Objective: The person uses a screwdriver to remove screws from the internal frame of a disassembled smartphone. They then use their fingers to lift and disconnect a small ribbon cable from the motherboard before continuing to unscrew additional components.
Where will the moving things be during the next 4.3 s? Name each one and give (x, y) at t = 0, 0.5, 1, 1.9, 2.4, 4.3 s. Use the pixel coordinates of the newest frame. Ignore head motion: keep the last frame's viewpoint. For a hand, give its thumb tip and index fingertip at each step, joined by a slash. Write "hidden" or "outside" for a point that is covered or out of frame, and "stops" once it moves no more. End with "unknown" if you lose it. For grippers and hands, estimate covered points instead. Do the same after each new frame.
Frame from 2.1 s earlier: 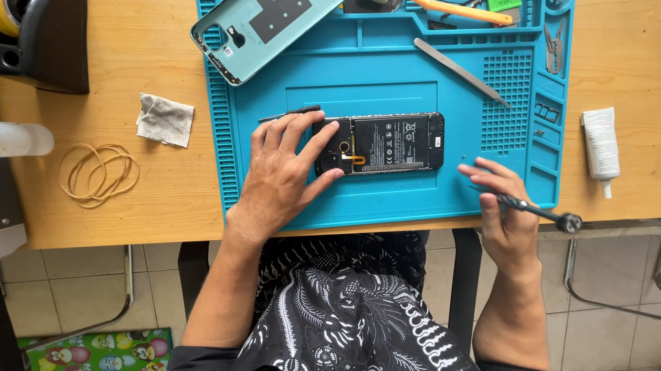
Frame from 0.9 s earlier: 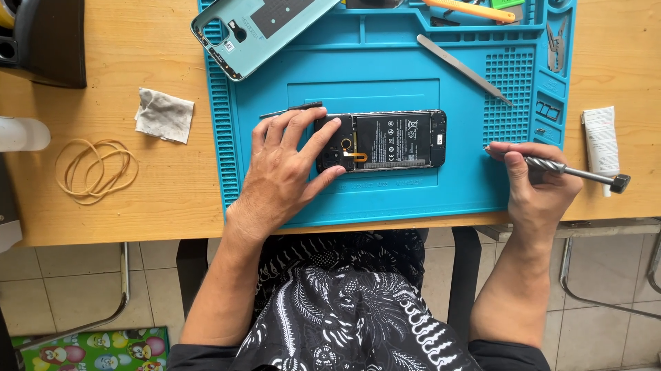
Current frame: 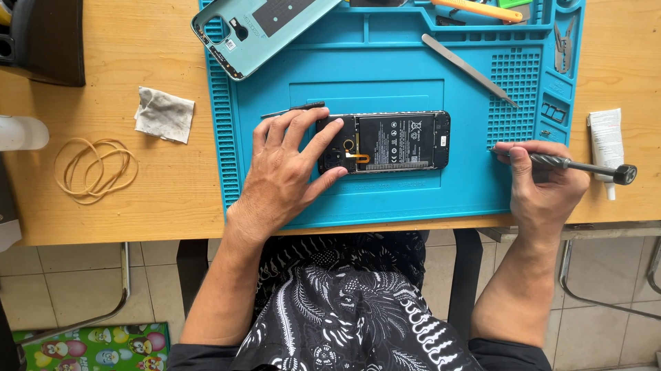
precision screwdriver with black cap: (565, 163) (590, 156) (571, 85) (553, 29) (545, 26) (533, 36)
opened black smartphone: (383, 142) (383, 142) (370, 141) (344, 139) stops
mini black screwdriver: (296, 108) (296, 108) (296, 108) (309, 87) (295, 66) hidden
left hand: (346, 170)/(339, 123) (353, 179)/(348, 118) (355, 176)/(370, 114) (307, 82)/(297, 83) (366, 177)/(384, 121) unknown
right hand: (514, 143)/(516, 145) (522, 145)/(568, 131) (539, 96)/(545, 75) (527, 30)/outside (521, 34)/outside (506, 44)/(628, 19)

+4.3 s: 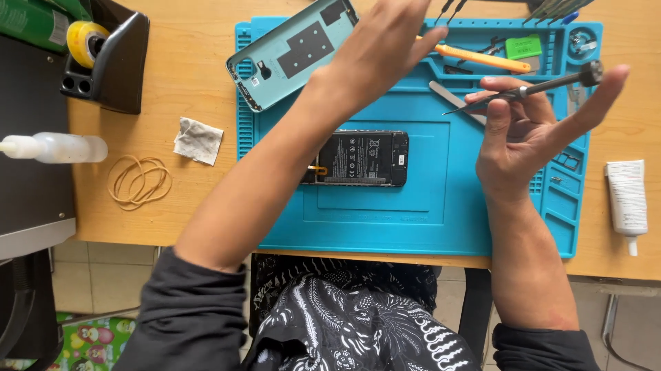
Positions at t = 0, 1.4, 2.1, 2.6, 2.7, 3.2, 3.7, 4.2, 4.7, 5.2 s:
precision screwdriver with black cap: (525, 92) (454, 115) (448, 119) (434, 119) (430, 121) (433, 119) (434, 113) (434, 111) (435, 112) (442, 116)
right hand: (502, 96)/(614, 84) (435, 124)/(484, 108) (429, 126)/(472, 115) (430, 127)/(454, 111) (426, 126)/(447, 110) (420, 124)/(452, 107) (422, 135)/(464, 106) (434, 120)/(458, 103) (428, 120)/(462, 104) (428, 131)/(475, 109)

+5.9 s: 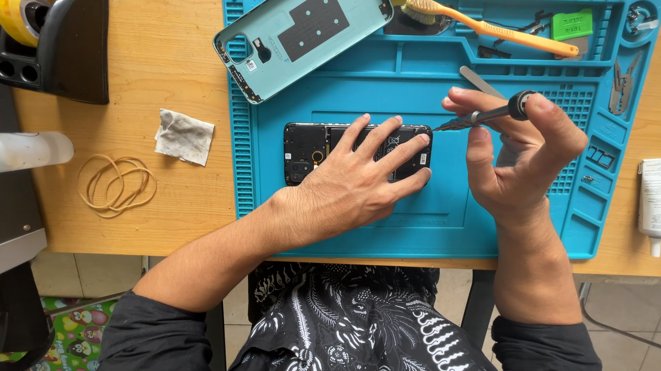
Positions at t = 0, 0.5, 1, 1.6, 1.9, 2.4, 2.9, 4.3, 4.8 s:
right hand: (480, 125)/(523, 113) (477, 122)/(524, 112) (460, 136)/(537, 113) (469, 137)/(535, 119) (472, 138)/(533, 118) (471, 134)/(531, 122) (472, 121)/(528, 108) (473, 123)/(523, 107) (461, 143)/(539, 122)

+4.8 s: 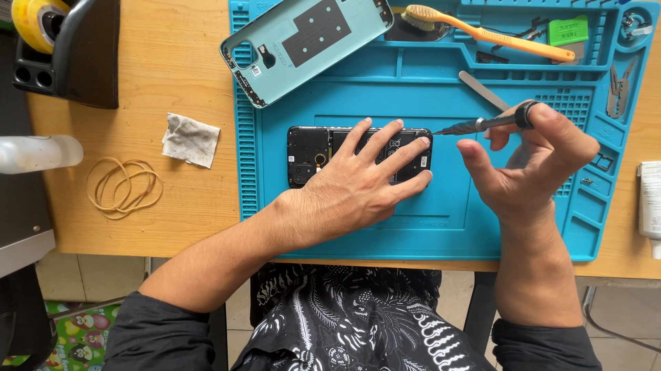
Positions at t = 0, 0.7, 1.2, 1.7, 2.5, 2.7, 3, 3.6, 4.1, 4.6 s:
right hand: (459, 145)/(535, 123) (470, 127)/(518, 111) (458, 149)/(531, 128) (475, 127)/(524, 116) (449, 134)/(529, 125) (467, 132)/(529, 114) (474, 126)/(524, 110) (473, 121)/(521, 103) (473, 125)/(521, 110) (462, 126)/(520, 116)

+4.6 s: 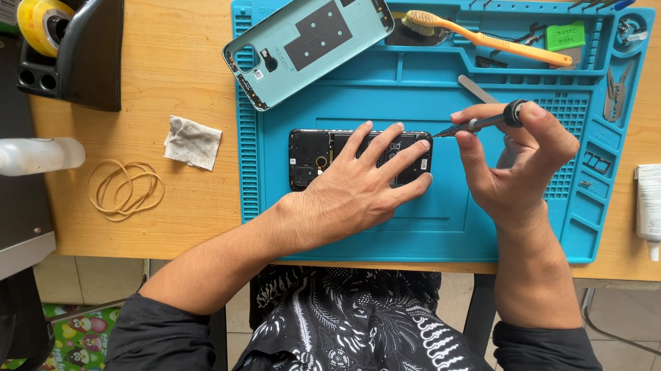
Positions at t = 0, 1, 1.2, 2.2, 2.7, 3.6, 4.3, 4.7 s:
precision screwdriver with black cap: (478, 125) (476, 123) (477, 125) (536, 208) (573, 271) outside outside outside
left hand: (394, 190)/(424, 177) (393, 191)/(424, 177) (391, 191)/(425, 176) (390, 190)/(437, 146) (408, 198)/(437, 146) (405, 199)/(435, 150) (404, 199)/(430, 149) (403, 198)/(430, 150)
right hand: (462, 129)/(519, 120) (454, 132)/(515, 121) (455, 130)/(518, 125) (517, 202)/(598, 211) (539, 252)/(636, 300) outside (649, 207)/outside outside

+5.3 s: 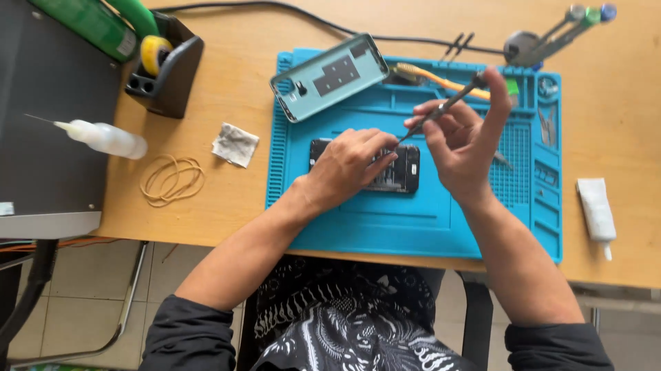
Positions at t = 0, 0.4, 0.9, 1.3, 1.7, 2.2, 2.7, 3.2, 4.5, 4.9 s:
precision screwdriver with black cap: (441, 109) (442, 129) (470, 139) (468, 140) (465, 142) (463, 144) (458, 144) (451, 145) (443, 130) (438, 131)
opened black smartphone: (365, 166) (365, 166) (365, 166) (365, 166) (365, 166) (365, 166) (365, 166) (365, 166) (353, 141) (352, 142)
left hand: (395, 158)/(393, 148) (390, 146)/(392, 146) (399, 148)/(390, 148) (395, 147)/(399, 142) (398, 153)/(389, 153) (397, 154)/(395, 149) (396, 153)/(395, 149) (399, 160)/(399, 142) (381, 159)/(402, 150) (383, 159)/(401, 151)
right hand: (429, 122)/(487, 77) (420, 142)/(496, 102) (451, 145)/(534, 131) (447, 149)/(528, 137) (445, 150)/(524, 139) (442, 151)/(518, 139) (435, 152)/(514, 137) (426, 153)/(509, 131) (433, 139)/(466, 118) (430, 140)/(460, 118)

